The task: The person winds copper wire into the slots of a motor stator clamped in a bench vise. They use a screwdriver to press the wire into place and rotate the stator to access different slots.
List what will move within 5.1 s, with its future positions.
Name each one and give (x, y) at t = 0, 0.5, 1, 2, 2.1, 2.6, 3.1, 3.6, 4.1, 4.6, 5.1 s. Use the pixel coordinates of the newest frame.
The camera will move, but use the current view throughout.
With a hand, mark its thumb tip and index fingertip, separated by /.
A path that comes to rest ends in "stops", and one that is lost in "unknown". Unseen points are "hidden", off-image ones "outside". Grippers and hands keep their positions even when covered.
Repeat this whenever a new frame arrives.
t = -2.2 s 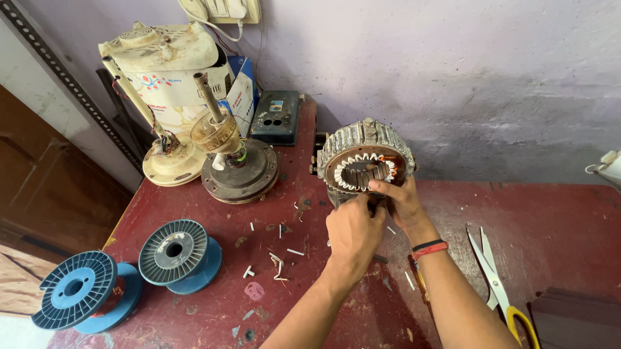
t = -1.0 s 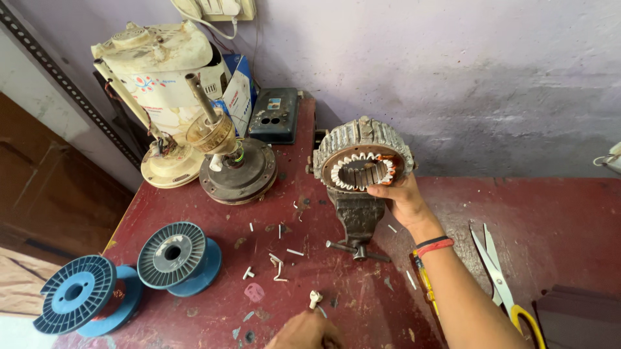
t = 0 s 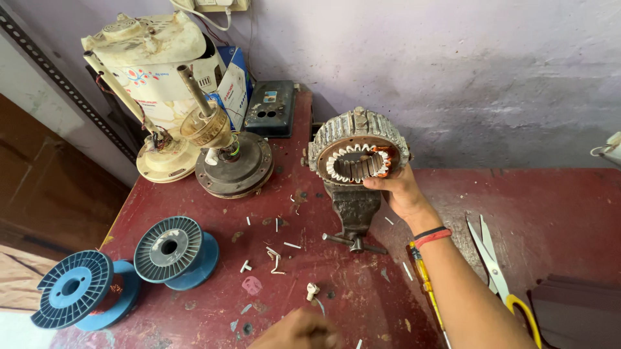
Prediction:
left hand: (333, 334)/(335, 340) (217, 327)/(221, 312) (265, 283)/(259, 237) (322, 347)/(325, 322) outside/(313, 320) (337, 235)/(328, 214) (353, 224)/(373, 197) (367, 214)/(374, 197) (363, 204)/(354, 184) (351, 190)/(353, 197) (349, 184)/(351, 200)
right hand: (366, 184)/(367, 150) (365, 185)/(368, 152) (368, 184)/(370, 153) (365, 185)/(366, 155) (367, 185)/(367, 155) (387, 192)/(392, 168) (366, 233)/(368, 227) (375, 250)/(375, 241) (371, 188)/(363, 176) (370, 187)/(374, 163) (365, 197)/(361, 183)

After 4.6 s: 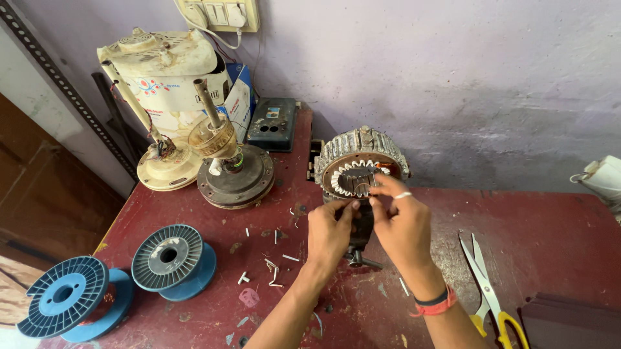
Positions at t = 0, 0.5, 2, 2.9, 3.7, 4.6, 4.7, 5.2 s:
thin copper wire: hidden hidden (362, 197) (370, 184) (361, 178) (359, 185) (363, 184) (358, 175)
left hand: (356, 202)/(356, 209) (354, 196)/(354, 212) (309, 141)/(338, 154) (325, 133)/(346, 151) (328, 136)/(344, 152) (349, 207)/(342, 173) (358, 200)/(351, 174) (357, 195)/(352, 170)
right hand: (374, 200)/(379, 178) (368, 210)/(365, 196) (361, 206)/(365, 199) (371, 187)/(374, 190) (361, 184)/(368, 179) (359, 190)/(365, 188) (361, 187)/(366, 188) (360, 180)/(364, 178)

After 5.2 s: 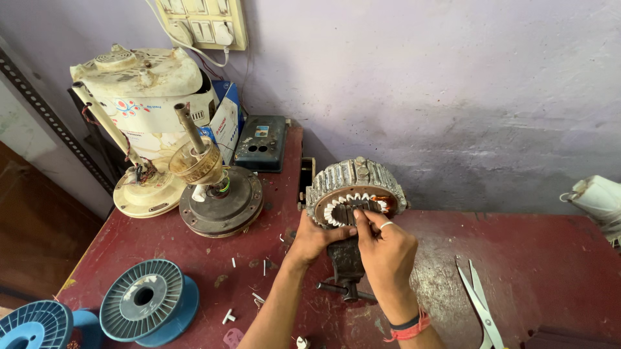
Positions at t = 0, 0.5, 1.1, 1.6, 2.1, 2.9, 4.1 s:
thin copper wire: (356, 209) (363, 219) (367, 222) (370, 233) (368, 236) (371, 249) hidden
right hand: (359, 215)/(363, 212) (365, 224)/(369, 225) (369, 227)/(372, 230) (370, 238)/(373, 247) (368, 239)/(372, 247) (372, 254)/(375, 264) (384, 233)/(376, 206)

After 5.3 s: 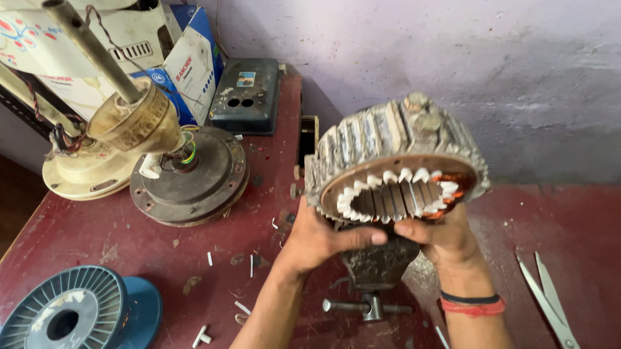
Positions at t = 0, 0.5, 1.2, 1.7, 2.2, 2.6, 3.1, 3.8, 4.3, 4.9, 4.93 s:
motor stator: (396, 170) (388, 191) (396, 230) (393, 234) (393, 239) (393, 245) (394, 246) (391, 244) (396, 229) (395, 236) (393, 236)
thin copper wire: hidden hidden hidden (419, 260) (454, 312) (440, 301) (439, 309) (437, 317) (438, 304) (438, 314) (437, 315)
left hand: (381, 240)/(373, 182) (380, 239)/(371, 199) (389, 250)/(364, 190) (385, 248)/(362, 190) (385, 249)/(368, 194) (385, 253)/(371, 200) (384, 258)/(367, 176) (385, 265)/(369, 177) (386, 257)/(365, 171) (373, 240)/(364, 176) (373, 239)/(364, 176)
right hand: (403, 226)/(403, 174) (396, 234)/(397, 172) (404, 233)/(395, 190) (422, 275)/(439, 253) (432, 271)/(442, 274) (429, 290)/(446, 274) (435, 261)/(421, 189) (403, 251)/(404, 192) (405, 243)/(410, 164) (407, 254)/(403, 185) (407, 255)/(403, 185)

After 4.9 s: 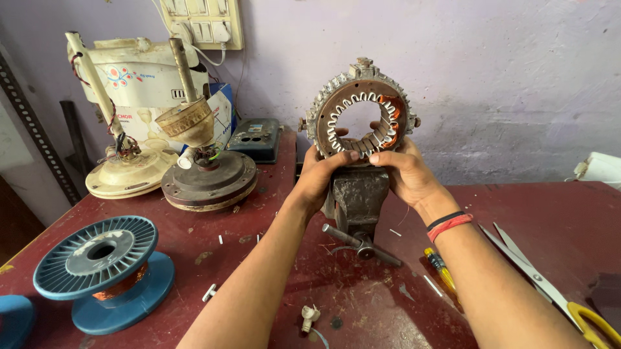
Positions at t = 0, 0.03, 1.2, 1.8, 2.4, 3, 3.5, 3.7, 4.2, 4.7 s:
thin copper wire: (405, 213) (404, 214) (406, 198) (409, 211) (409, 224) (401, 194) (385, 172) (369, 161) (370, 156) (381, 162)
left hand: (353, 155)/(346, 132) (353, 156)/(346, 133) (357, 160)/(348, 136) (361, 158)/(349, 139) (351, 149)/(342, 131) (363, 148)/(374, 135) (289, 105)/(313, 110) (290, 108)/(338, 114) (290, 110)/(351, 119) (290, 109)/(350, 121)
right hand: (374, 158)/(368, 131) (374, 157)/(368, 131) (403, 168)/(414, 171) (395, 192)/(402, 199) (398, 212)/(420, 215) (405, 203)/(428, 212) (384, 171)/(408, 182) (375, 160)/(393, 166) (368, 151)/(377, 158) (382, 160)/(392, 173)

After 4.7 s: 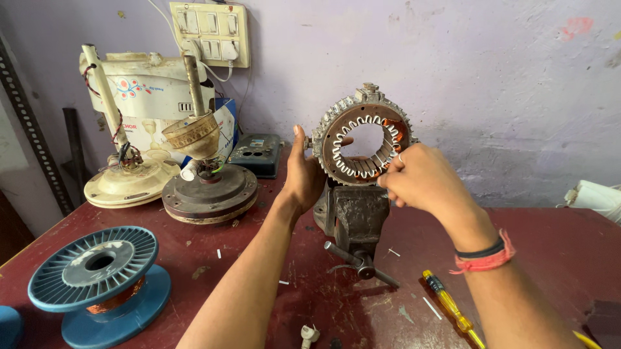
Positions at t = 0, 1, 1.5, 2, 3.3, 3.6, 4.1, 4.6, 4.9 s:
thin copper wire: (380, 181) (394, 224) (406, 239) (388, 260) (370, 183) (366, 169) (365, 162) (362, 165) (360, 167)
left hand: (296, 126)/(352, 140) (303, 133)/(301, 134) (385, 192)/(382, 181) (385, 189)/(380, 186) (360, 183)/(295, 113) (289, 131)/(302, 125) (296, 125)/(345, 143) (302, 130)/(347, 145) (305, 130)/(346, 143)
right hand: (382, 179)/(391, 192) (399, 226)/(411, 229) (400, 229)/(410, 231) (403, 164)/(398, 161) (377, 181)/(374, 178) (367, 169)/(362, 161) (370, 160)/(365, 154) (364, 166)/(358, 152) (362, 173)/(356, 152)

